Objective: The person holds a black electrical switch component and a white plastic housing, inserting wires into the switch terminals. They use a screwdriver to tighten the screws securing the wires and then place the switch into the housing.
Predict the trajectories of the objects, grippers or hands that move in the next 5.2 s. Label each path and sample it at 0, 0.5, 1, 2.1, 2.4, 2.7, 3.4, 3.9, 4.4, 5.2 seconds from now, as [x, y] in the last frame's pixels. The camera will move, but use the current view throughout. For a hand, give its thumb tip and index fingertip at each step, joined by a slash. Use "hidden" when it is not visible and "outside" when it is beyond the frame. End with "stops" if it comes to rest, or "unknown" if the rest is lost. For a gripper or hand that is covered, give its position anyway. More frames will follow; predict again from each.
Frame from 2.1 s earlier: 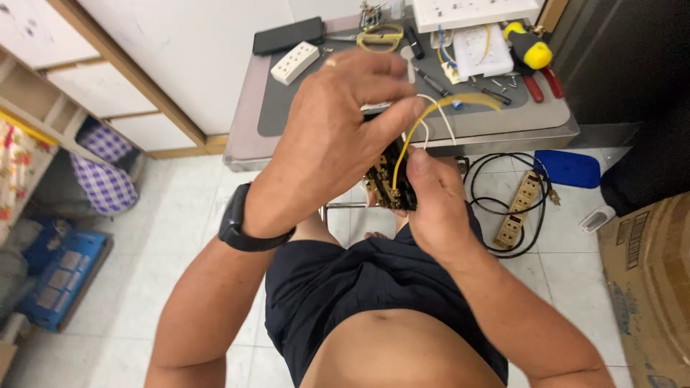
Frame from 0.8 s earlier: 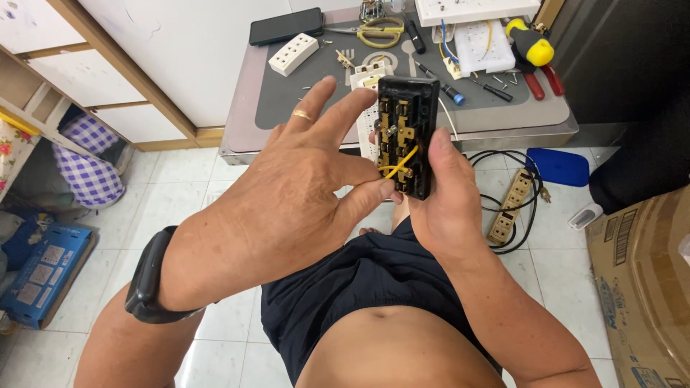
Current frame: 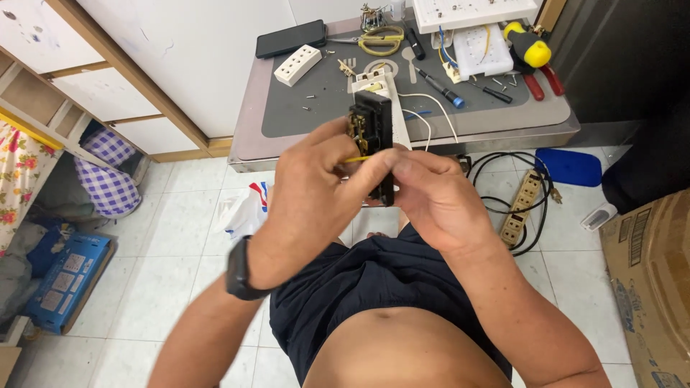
black socket base with brass terminals and attached wires: [374, 142] [336, 151] [376, 131] [413, 130] [406, 133] [411, 134] [418, 146] [411, 154] [408, 162] [330, 79]
left hand: [389, 150]/[350, 186] [362, 125]/[344, 77] [405, 105]/[360, 90] [359, 153]/[364, 152] [352, 148]/[355, 149] [362, 148]/[365, 148] [379, 181]/[383, 145] [372, 189]/[371, 160] [349, 195]/[340, 154] [337, 104]/[302, 53]
right hand: [398, 165]/[383, 159] [426, 163]/[414, 157] [411, 164]/[420, 111] [433, 144]/[404, 127] [426, 147]/[395, 129] [433, 147]/[401, 131] [444, 141]/[415, 127] [446, 148]/[416, 138] [431, 138]/[409, 148] [460, 110]/[445, 111]

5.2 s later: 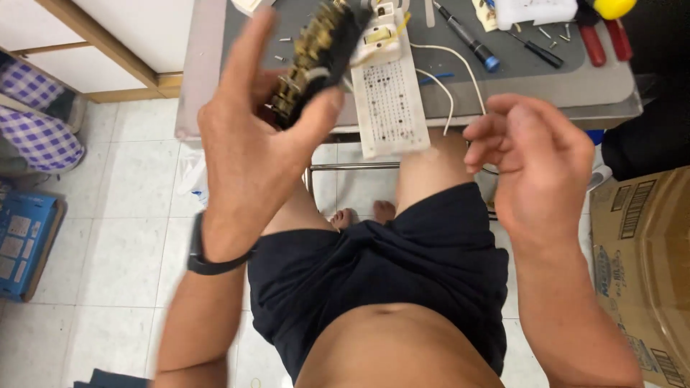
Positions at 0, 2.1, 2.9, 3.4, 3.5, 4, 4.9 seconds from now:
black socket base with brass terminals and attached wires: [318, 59] hidden [433, 39] [411, 47] [410, 46] [431, 47] [417, 63]
left hand: [328, 101]/[267, 10] [363, 17]/[373, 17] [360, 71]/[352, 86] [364, 76]/[355, 90] [364, 75]/[354, 88] [368, 71]/[355, 84] [373, 85]/[364, 97]
right hand: [515, 114]/[488, 108] [528, 50]/[529, 84] [433, 35]/[430, 47] [420, 31]/[410, 34] [419, 32]/[409, 33] [437, 38]/[428, 50] [432, 48]/[425, 73]

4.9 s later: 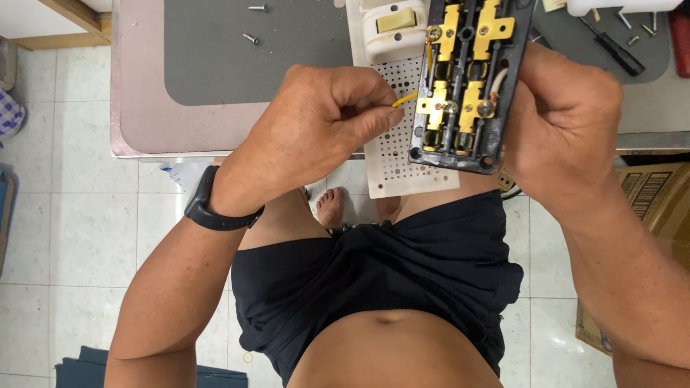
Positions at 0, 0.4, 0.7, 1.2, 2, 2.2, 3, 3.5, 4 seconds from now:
black socket base with brass terminals and attached wires: [466, 81] [446, 20] [462, 43] [409, 130] [397, 125] [456, 133] [423, 122] [435, 161] [425, 172]
white perforated housing board with switch: [401, 75] [401, 75] [408, 82] [405, 98] [403, 96] [401, 108] [401, 119] [399, 117] [401, 127]
left hand: [400, 113]/[385, 130] [385, 161]/[353, 196] [400, 190]/[403, 217] [373, 188]/[395, 180] [365, 186]/[382, 160] [358, 177]/[391, 177] [375, 182]/[394, 195] [393, 223]/[337, 153] [452, 236]/[427, 175]
right hand: [495, 61]/[476, 96] [458, 70]/[441, 66] [452, 99]/[438, 97] [426, 171]/[431, 170] [456, 113]/[456, 80] [481, 97]/[468, 69] [469, 58]/[449, 40] [436, 73]/[434, 47] [455, 85]/[432, 71]

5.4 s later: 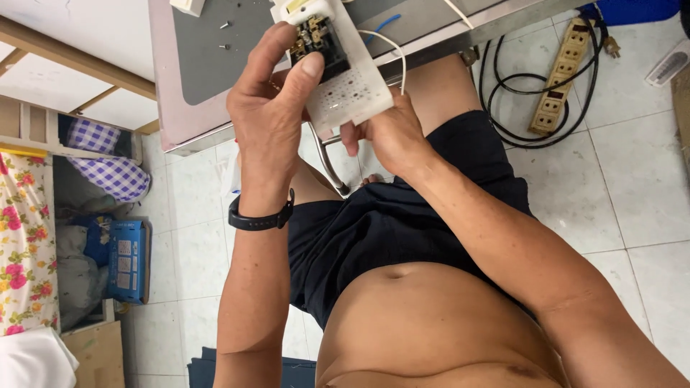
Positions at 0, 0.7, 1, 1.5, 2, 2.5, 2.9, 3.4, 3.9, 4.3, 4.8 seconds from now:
black socket base with brass terminals and attached wires: [315, 48] [321, 43] [333, 72] [324, 74] [311, 46] [291, 10] outside [296, 11] stops
white perforated housing board with switch: [323, 45] [321, 39] [322, 40] [318, 40] [310, 25] outside outside stops
left hand: [313, 62]/[290, 31] [321, 64]/[295, 38] [344, 88]/[310, 51] [357, 113]/[314, 66] [336, 97]/[307, 53] [299, 55]/[284, 19] [295, 44]/[296, 12] [297, 54]/[297, 34] [281, 49]/[293, 46] [293, 51]/[294, 32] [285, 52]/[290, 36]
right hand: [344, 105]/[332, 109] [339, 81]/[334, 89] [347, 114]/[340, 119] [354, 115]/[365, 124] [367, 97]/[349, 114] [335, 68]/[334, 94] [335, 66]/[339, 96] [336, 68]/[337, 86] stops

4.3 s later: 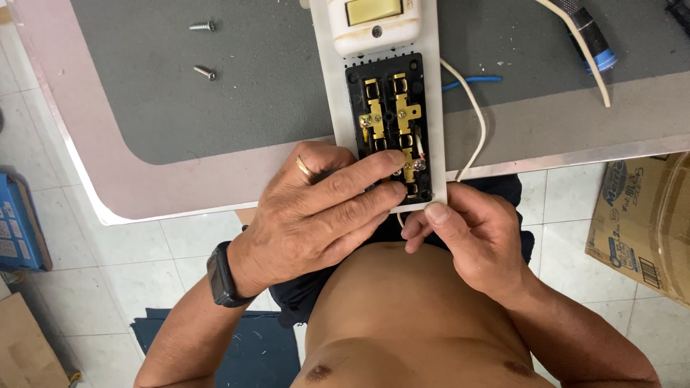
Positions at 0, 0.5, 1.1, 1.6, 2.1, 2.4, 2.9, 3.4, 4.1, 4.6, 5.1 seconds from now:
black socket base with brass terminals and attached wires: [389, 127] [386, 126] [394, 133] [393, 130] [388, 126] [378, 124] [376, 129] [366, 113] [366, 150] [371, 111] [375, 101]
white perforated housing board with switch: [384, 73] [386, 73] [383, 77] [383, 76] [382, 71] [380, 70] [384, 77] [354, 41] stops
silver screw: [203, 27] [203, 27] [203, 27] [203, 27] [203, 27] [203, 27] [203, 27] [203, 27] [198, 36] [482, 185] [421, 167]
left hand: [387, 201]/[398, 183] [373, 200]/[393, 194] [382, 212]/[395, 188] [383, 205]/[396, 179] [374, 201]/[394, 184] [361, 196]/[387, 179] [390, 222]/[382, 186] [372, 195]/[378, 165] [377, 204]/[379, 166] [376, 178]/[381, 162] [382, 180]/[388, 156]
right hand: [432, 207]/[413, 212] [429, 208]/[410, 208] [431, 210]/[415, 226] [431, 211]/[419, 231] [429, 210]/[410, 218] [427, 208]/[407, 213] [431, 214]/[411, 206] [468, 232]/[445, 244] [200, 28]/[214, 31] [483, 179]/[481, 182] [423, 166]/[425, 165]

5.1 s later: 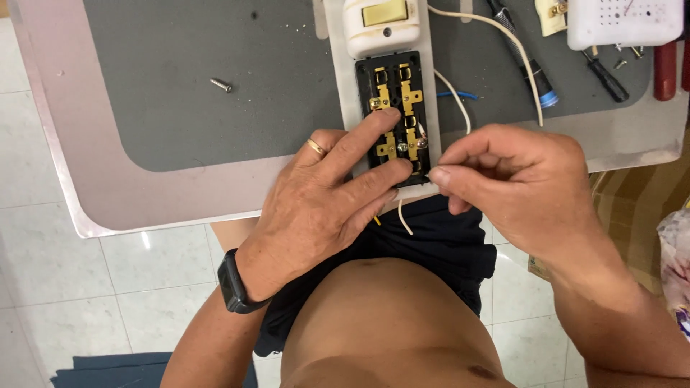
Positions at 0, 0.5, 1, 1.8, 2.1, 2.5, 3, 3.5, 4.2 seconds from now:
precision screwdriver with blue cap: [524, 56] [524, 56] [524, 56] [641, 75] [584, 197] [549, 191] [537, 182] [539, 191] [429, 201]
right hand: [431, 174]/[434, 173] [425, 165]/[430, 177] [449, 166]/[435, 160] [677, 88]/[667, 58] [674, 195]/[603, 185] [616, 195]/[612, 168] [598, 155]/[599, 124] [623, 167]/[607, 167] [448, 196]/[402, 151]

